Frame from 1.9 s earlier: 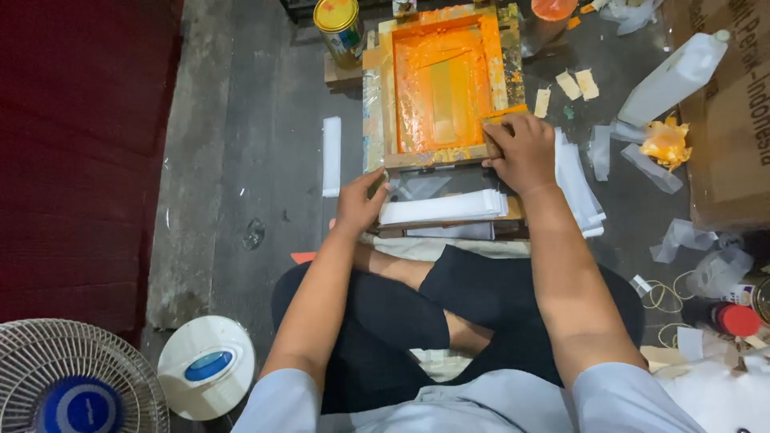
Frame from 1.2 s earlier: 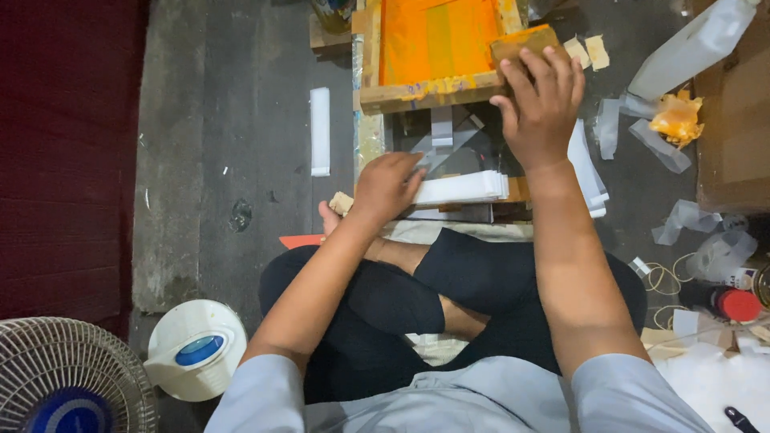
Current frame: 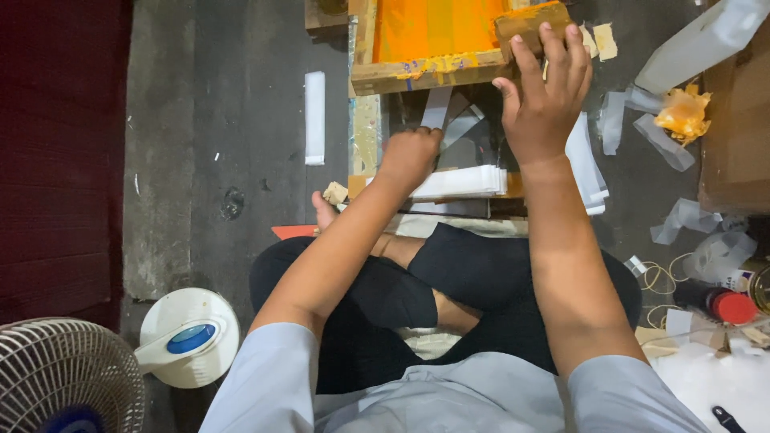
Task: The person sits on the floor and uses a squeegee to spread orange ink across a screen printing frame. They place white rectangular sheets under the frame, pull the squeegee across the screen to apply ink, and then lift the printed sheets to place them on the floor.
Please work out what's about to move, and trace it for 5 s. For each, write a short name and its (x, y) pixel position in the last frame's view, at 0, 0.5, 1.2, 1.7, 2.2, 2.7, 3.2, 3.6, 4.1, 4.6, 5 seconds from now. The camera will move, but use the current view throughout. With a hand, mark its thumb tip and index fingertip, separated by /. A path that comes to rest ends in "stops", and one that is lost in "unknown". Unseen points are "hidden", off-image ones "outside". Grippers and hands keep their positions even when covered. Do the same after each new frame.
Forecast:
wooden screen printing frame with orange ink: (436, 30) (441, 24) (441, 42) (439, 56) stops
wooden squeegee: (532, 29) (528, 40) (513, 86) (516, 95) stops
translucent white strip: (437, 107) (413, 144) (432, 145) (446, 115) (444, 129) (441, 131) (383, 123) (315, 111) (311, 115) stops
left hand: (417, 153)/(428, 147) (355, 176)/(371, 169) (357, 167)/(356, 158) (389, 172)/(383, 162) (393, 176)/(389, 166) (388, 176)/(384, 166) (335, 177)/(333, 162) (307, 168)/(301, 160) (311, 162)/(309, 153) (313, 157)/(308, 150) (311, 155)/(304, 150)
right hand: (499, 68)/(514, 43) (496, 82)/(512, 56) (494, 131)/(482, 93) (394, 163)/(399, 154) (465, 102)/(466, 117) (489, 99)/(482, 97) (422, 93)/(417, 86) (315, 70)/(303, 65) (305, 71)/(290, 77) (315, 92)/(306, 80) (309, 101)/(292, 79)

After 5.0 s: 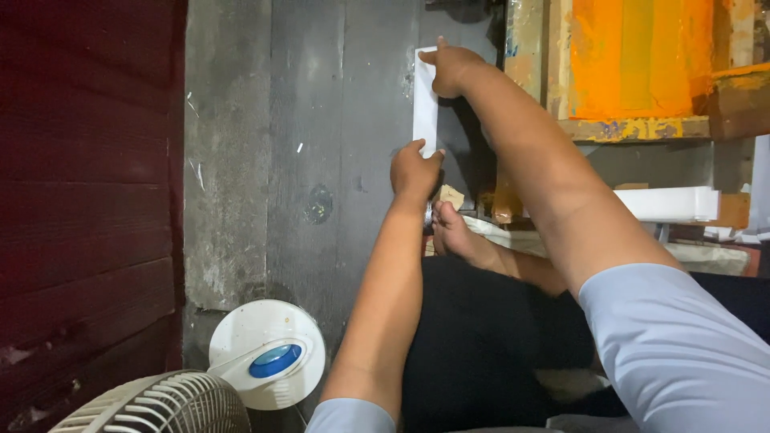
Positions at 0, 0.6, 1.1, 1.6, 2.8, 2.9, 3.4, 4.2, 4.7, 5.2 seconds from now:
translucent white strip: hidden hidden (683, 207) (666, 198) (692, 198) (706, 195) (762, 147) (704, 111) (742, 158) (745, 164)
left hand: (441, 150)/(423, 142) (441, 135)/(425, 122) (613, 218)/(614, 199) (611, 220)/(617, 184) (623, 214)/(628, 179) (632, 212)/(636, 172) (724, 143)/(704, 82) (633, 200)/(628, 146) (644, 227)/(648, 184) (655, 233)/(664, 196)
right hand: (448, 82)/(421, 51) (554, 135)/(539, 92) outside (722, 213)/(719, 170) outside/(768, 174) outside outside (688, 183)/(672, 183) outside outside

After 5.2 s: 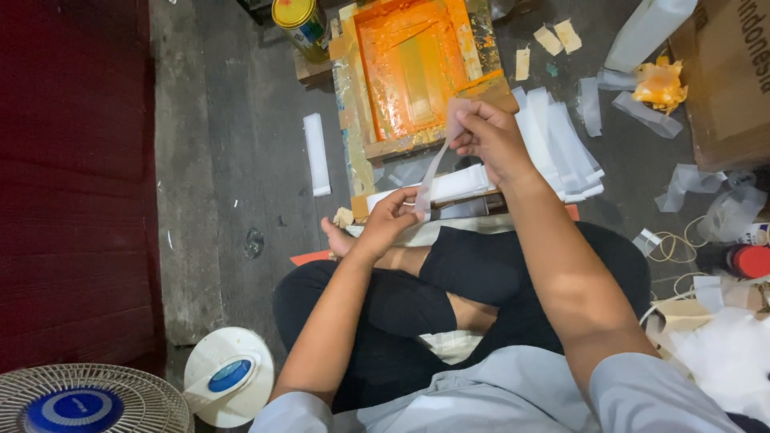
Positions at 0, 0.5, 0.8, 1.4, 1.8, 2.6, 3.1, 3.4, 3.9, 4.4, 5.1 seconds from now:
wooden screen printing frame with orange ink: (411, 69) (411, 69) (411, 69) (411, 69) (411, 69) (411, 69) (411, 69) (411, 69) (411, 69) (391, 49) (312, 53)
wooden squeegee: (490, 93) (490, 93) (490, 93) (490, 93) (490, 93) (490, 93) (490, 93) (490, 93) (484, 82) (482, 84) (478, 30)
translucent white strip: (438, 160) (439, 164) (445, 162) (436, 152) (420, 139) (422, 140) (434, 151) (436, 156) (419, 157) (394, 165) (394, 172)
left hand: (423, 217)/(424, 191) (419, 202)/(424, 185) (423, 209)/(422, 203) (410, 198)/(404, 187) (404, 193)/(397, 185) (404, 193)/(397, 186) (409, 198)/(403, 189) (410, 201)/(404, 190) (399, 196)/(394, 186) (372, 191)/(369, 180) (373, 194)/(372, 181)
right hand: (459, 115)/(459, 120) (457, 113)/(449, 113) (466, 109)/(445, 101) (445, 126)/(441, 126) (414, 179)/(409, 168) (416, 177)/(414, 168) (446, 137)/(447, 127) (461, 120)/(462, 113) (457, 146)/(448, 88) (462, 134)/(455, 98) (453, 78)/(449, 48)

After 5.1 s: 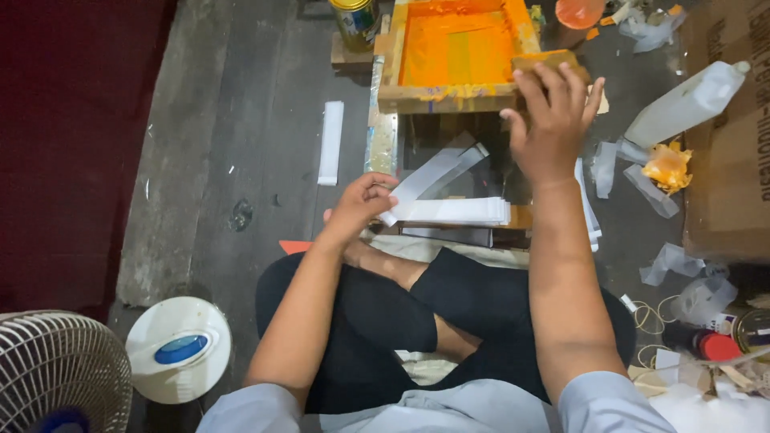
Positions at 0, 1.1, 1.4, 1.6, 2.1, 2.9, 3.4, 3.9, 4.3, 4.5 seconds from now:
wooden screen printing frame with orange ink: (457, 51) (477, 19) (475, 23) (474, 24) (471, 28) (469, 30) (470, 26) (469, 27) (467, 26) (464, 32)
wooden squeegee: (547, 69) (596, 7) (588, 11) (585, 13) (577, 16) (577, 19) (585, 12) (588, 12) (584, 19) (569, 29)
translucent white strip: (421, 182) (465, 118) (463, 115) (462, 115) (463, 115) (461, 115) (463, 113) (463, 114) stops
left hand: (395, 198)/(396, 185) (468, 204)/(459, 172) (472, 209)/(464, 170) (472, 208)/(461, 171) (473, 204)/(461, 167) (471, 203)/(458, 165) (471, 202)/(460, 167) (470, 202)/(460, 167) (456, 203)/(454, 168) (414, 188)/(412, 164)
right hand: (508, 107)/(516, 78) (521, 62)/(524, 36) (521, 62)/(524, 38) (521, 64)/(524, 38) (520, 65)/(525, 39) (521, 65)/(527, 37) (521, 64)/(527, 38) (522, 62)/(526, 39) (521, 67)/(522, 47) (513, 80)/(514, 60)

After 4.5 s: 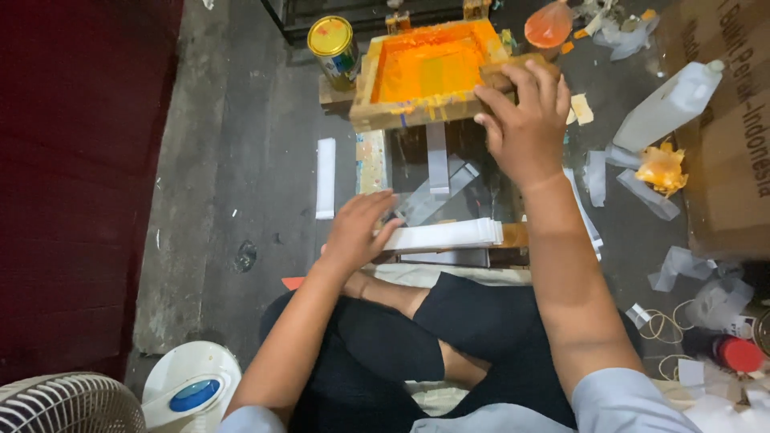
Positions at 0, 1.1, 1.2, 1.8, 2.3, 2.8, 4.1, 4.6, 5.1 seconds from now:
wooden screen printing frame with orange ink: (433, 72) (431, 117) (431, 117) (431, 117) (431, 117) (431, 117) (436, 112) (436, 96) (435, 87)
wooden squeegee: (515, 71) (478, 125) (458, 108) (433, 119) (432, 96) (441, 177) (500, 146) (513, 108) (515, 97)
left hand: (401, 222)/(398, 198) (368, 198)/(365, 186) (363, 197)/(364, 183) (359, 188)/(357, 177) (357, 191)/(356, 180) (359, 192)/(358, 179) (366, 208)/(368, 197) (436, 223)/(440, 206) (441, 200)/(442, 183)
right hand: (483, 113)/(479, 95) (485, 146)/(462, 126) (476, 128)/(441, 103) (421, 125)/(421, 119) (426, 111)/(416, 98) (438, 188)/(427, 175) (483, 189)/(484, 165) (488, 152)/(492, 126) (488, 139)/(491, 114)

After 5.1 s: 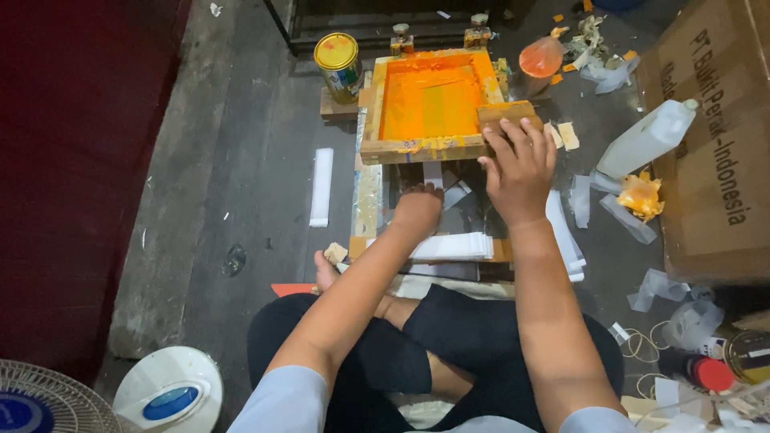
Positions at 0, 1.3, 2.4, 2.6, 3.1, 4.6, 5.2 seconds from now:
wooden screen printing frame with orange ink: (433, 105) (430, 132) stops
wooden squeegee: (508, 118) (496, 168) stops
translucent white strip: (432, 174) (407, 199) (436, 209) (433, 215) (448, 215) (436, 205) (361, 174)
left hand: (433, 212)/(435, 195) (358, 226)/(354, 221) (392, 246)/(384, 241) (399, 252)/(392, 248) (397, 258)/(404, 239) (395, 248)/(396, 232) (327, 230)/(333, 215)
right hand: (481, 156)/(486, 132) (449, 222)/(457, 209) (473, 185)/(468, 186) (476, 178)/(469, 171) (483, 181)/(478, 161) (430, 216)/(431, 200) (391, 146)/(390, 140)

